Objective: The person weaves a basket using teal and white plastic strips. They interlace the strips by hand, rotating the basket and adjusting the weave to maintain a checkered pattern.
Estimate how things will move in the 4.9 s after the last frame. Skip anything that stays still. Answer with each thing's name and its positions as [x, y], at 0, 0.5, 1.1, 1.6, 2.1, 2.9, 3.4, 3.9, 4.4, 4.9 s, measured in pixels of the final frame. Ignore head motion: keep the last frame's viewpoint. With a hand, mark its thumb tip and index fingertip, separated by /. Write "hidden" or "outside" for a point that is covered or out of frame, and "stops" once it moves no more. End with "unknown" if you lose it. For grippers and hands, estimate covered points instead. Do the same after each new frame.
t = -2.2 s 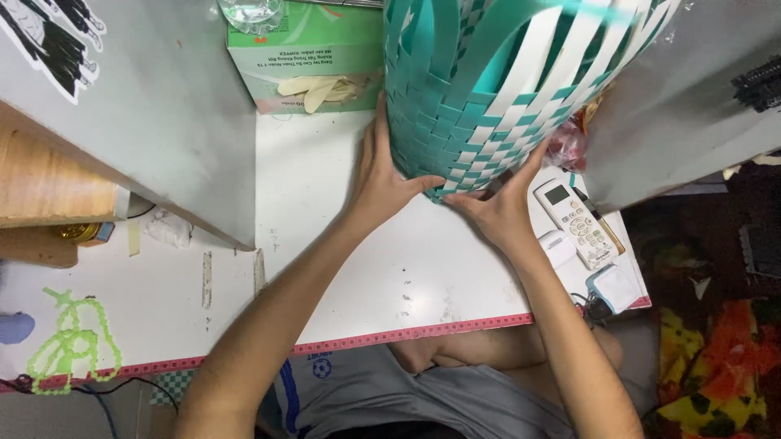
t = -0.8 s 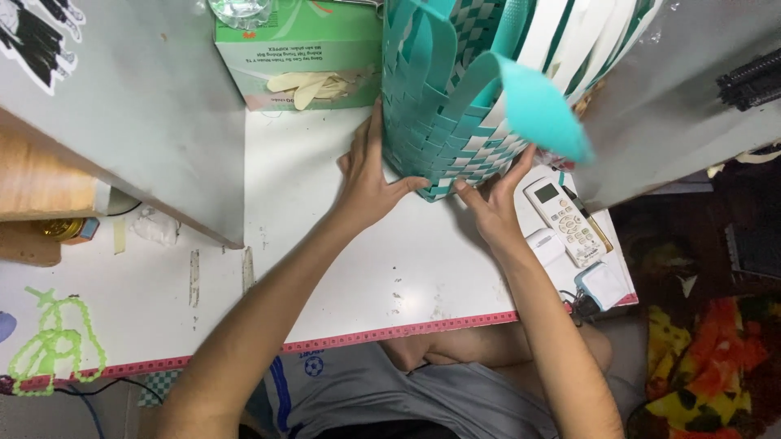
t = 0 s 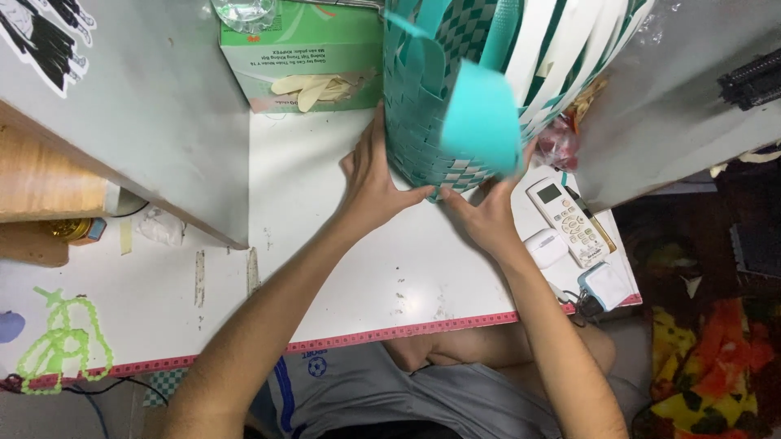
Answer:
teal and white woven basket: [488, 85] [488, 82] [496, 85] [503, 80] [508, 87] [503, 92] [512, 76] [521, 80] [518, 81] [502, 86]
left hand: [435, 191]/[379, 104] [424, 184]/[381, 102] [429, 188]/[385, 103] [394, 129]/[359, 71] [439, 84]/[439, 39] [427, 89]/[417, 60] [473, 119]/[435, 111] [482, 124]/[456, 128] [499, 139]/[480, 136] [500, 139]/[450, 38]
right hand: [442, 188]/[512, 122] [439, 182]/[544, 135] [437, 195]/[536, 137] [497, 159]/[577, 117] [565, 123]/[568, 95] [576, 108]/[571, 123] [489, 115]/[554, 71] [486, 113]/[558, 147] [497, 109]/[519, 159] [470, 110]/[506, 168]

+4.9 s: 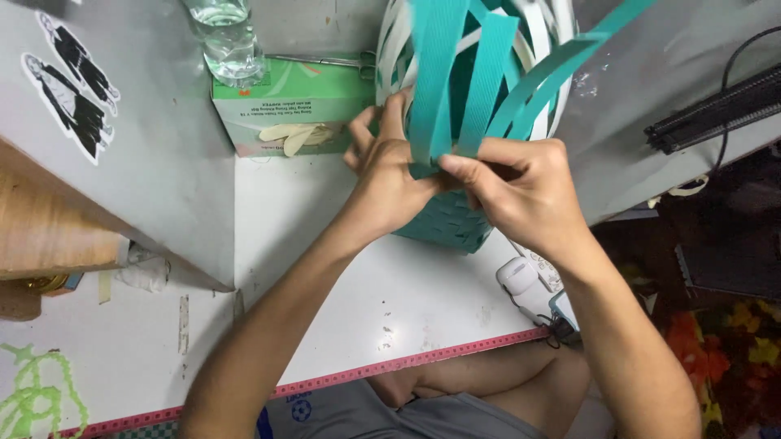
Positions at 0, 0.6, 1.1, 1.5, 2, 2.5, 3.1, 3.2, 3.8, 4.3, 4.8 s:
teal and white woven basket: [470, 134] [462, 131] [463, 132] [466, 133] [448, 151] [447, 150] [455, 153] [463, 155] [449, 151] [457, 148] [455, 145]
left hand: [471, 177]/[423, 93] [456, 181]/[417, 100] [447, 170]/[408, 165] [453, 155]/[384, 177] [400, 154]/[376, 156] [388, 154]/[349, 153] [446, 236]/[455, 225] [433, 207]/[433, 186] [443, 201]/[427, 183] [446, 205]/[406, 231] [445, 212]/[447, 225]
right hand: [446, 157]/[479, 205] [509, 139]/[533, 83] [505, 154]/[498, 150] [516, 168]/[503, 157] [524, 155]/[524, 129] [501, 164]/[503, 173] [509, 183]/[505, 190] [504, 182]/[506, 193] [489, 195]/[489, 209] [506, 188]/[578, 220] [444, 230]/[440, 210]

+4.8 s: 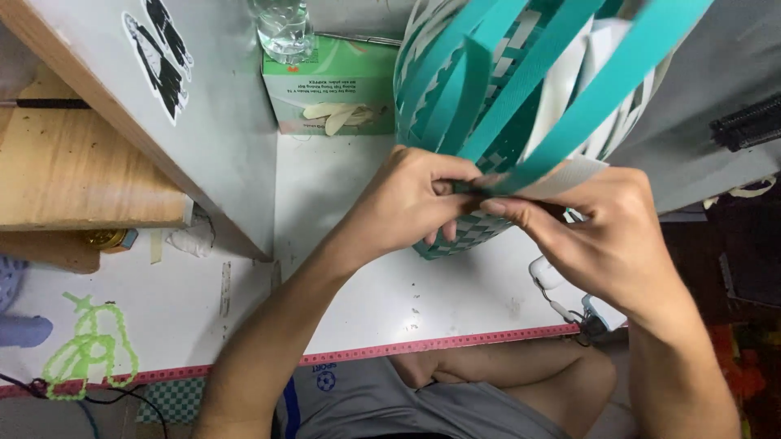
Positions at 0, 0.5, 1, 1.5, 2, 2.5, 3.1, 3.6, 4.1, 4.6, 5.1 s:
teal and white woven basket: [506, 128] [506, 121] [502, 121] [488, 121] [485, 125] [501, 123] [487, 115] [474, 103] [468, 102] [480, 104] [513, 113]
left hand: [491, 196]/[490, 210] [472, 203]/[446, 207] [479, 208]/[456, 203] [494, 220]/[478, 207] [475, 218]/[445, 195] [538, 198]/[458, 239] [481, 124]/[438, 181] [481, 107]/[449, 173] [497, 124]/[455, 180] [499, 146]/[441, 191] [483, 173]/[407, 184]
right hand: [490, 213]/[487, 193] [509, 185]/[526, 214] [521, 175]/[539, 203] [544, 172]/[539, 198] [507, 162]/[521, 185] [513, 174]/[519, 171] [437, 244]/[453, 235] [413, 225]/[506, 174] [435, 234]/[491, 178] [446, 246]/[498, 183] [507, 147]/[505, 151]

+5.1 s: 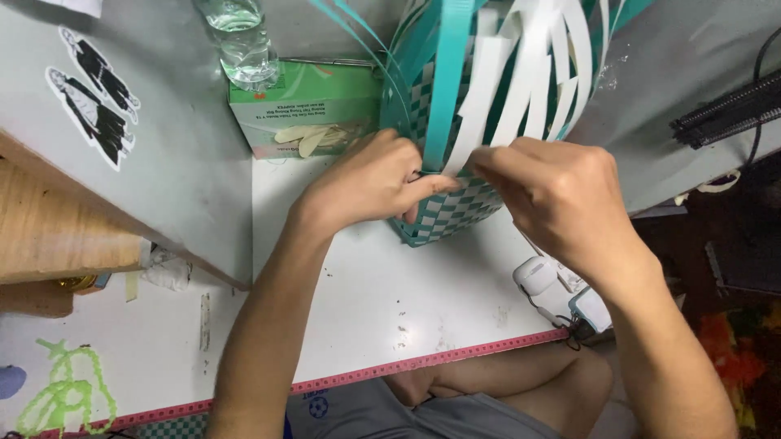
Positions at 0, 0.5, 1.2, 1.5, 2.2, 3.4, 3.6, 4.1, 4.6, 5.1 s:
teal and white woven basket: [482, 128] [484, 122] [496, 129] [490, 133] [506, 140] [508, 137] [508, 138] [510, 144] [490, 143] [485, 140]
left hand: [460, 187]/[386, 203] [470, 173]/[429, 193] [472, 185]/[463, 198] [469, 187]/[454, 201] [496, 205]/[488, 197] [487, 203]/[482, 189] [487, 203]/[471, 207] [488, 207]/[471, 216] [457, 186]/[461, 156] [447, 190]/[446, 167]
right hand: [479, 161]/[477, 166] [490, 161]/[475, 168] [491, 169]/[517, 201] [488, 163]/[491, 182] [555, 150]/[564, 126] [530, 142]/[527, 158] [553, 125]/[548, 142] [602, 67]/[591, 86] [541, 194]/[578, 120] [505, 186]/[508, 163]

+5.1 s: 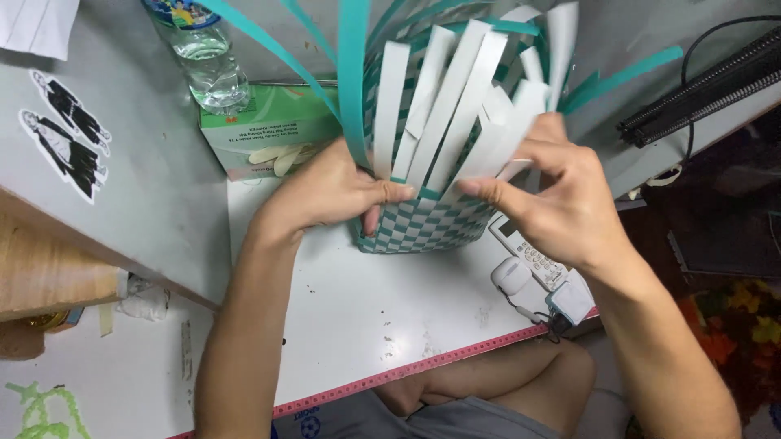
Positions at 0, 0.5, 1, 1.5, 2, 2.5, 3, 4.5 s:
teal and white woven basket: [445, 146] [449, 151] [448, 148] [456, 148] [463, 137] [467, 134] [476, 143] [464, 163]
left hand: [415, 195]/[413, 174] [421, 198]/[413, 212] [415, 159]/[348, 163] [355, 93]/[327, 91] [462, 187]/[468, 171] [461, 202]/[490, 206] [462, 213]/[469, 224] [407, 175]/[377, 198]
right hand: [467, 188]/[467, 166] [480, 159]/[501, 184] [487, 188]/[477, 185] [470, 191]/[470, 185] [478, 176]/[482, 192] [484, 191]/[530, 220] [511, 149]/[535, 160] [558, 172]/[617, 133]

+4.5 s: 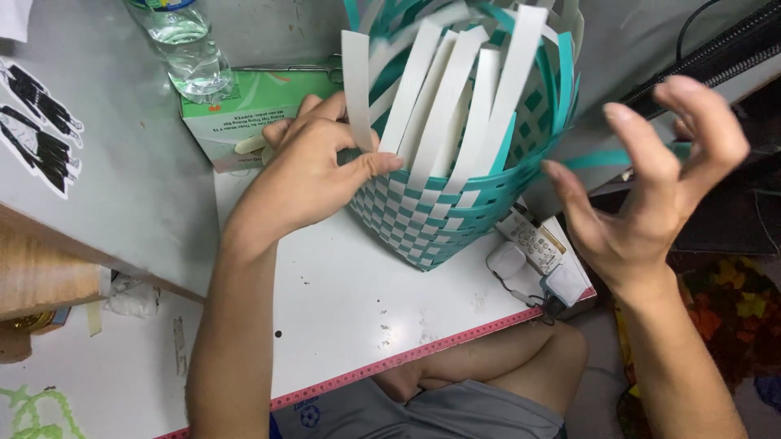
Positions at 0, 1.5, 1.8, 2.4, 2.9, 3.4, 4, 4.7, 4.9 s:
teal and white woven basket: [458, 146] [480, 142] [482, 137] [474, 131] [479, 131] [471, 128] [484, 132] [476, 134] [476, 135]
left hand: [400, 160]/[370, 185] [501, 175]/[458, 178] [496, 205]/[473, 206] [490, 210]/[482, 221] [475, 204]/[475, 217] [497, 220]/[471, 231] [463, 193]/[479, 204] [483, 211]/[460, 211] [479, 199]/[459, 202]
right hand: [554, 153]/[614, 110] [528, 172]/[524, 176] [514, 188]/[510, 199] [517, 191]/[531, 194] [505, 193]/[507, 190] [516, 176]/[522, 186] [492, 177]/[512, 175] [494, 195]/[507, 195] [506, 190]/[523, 193]

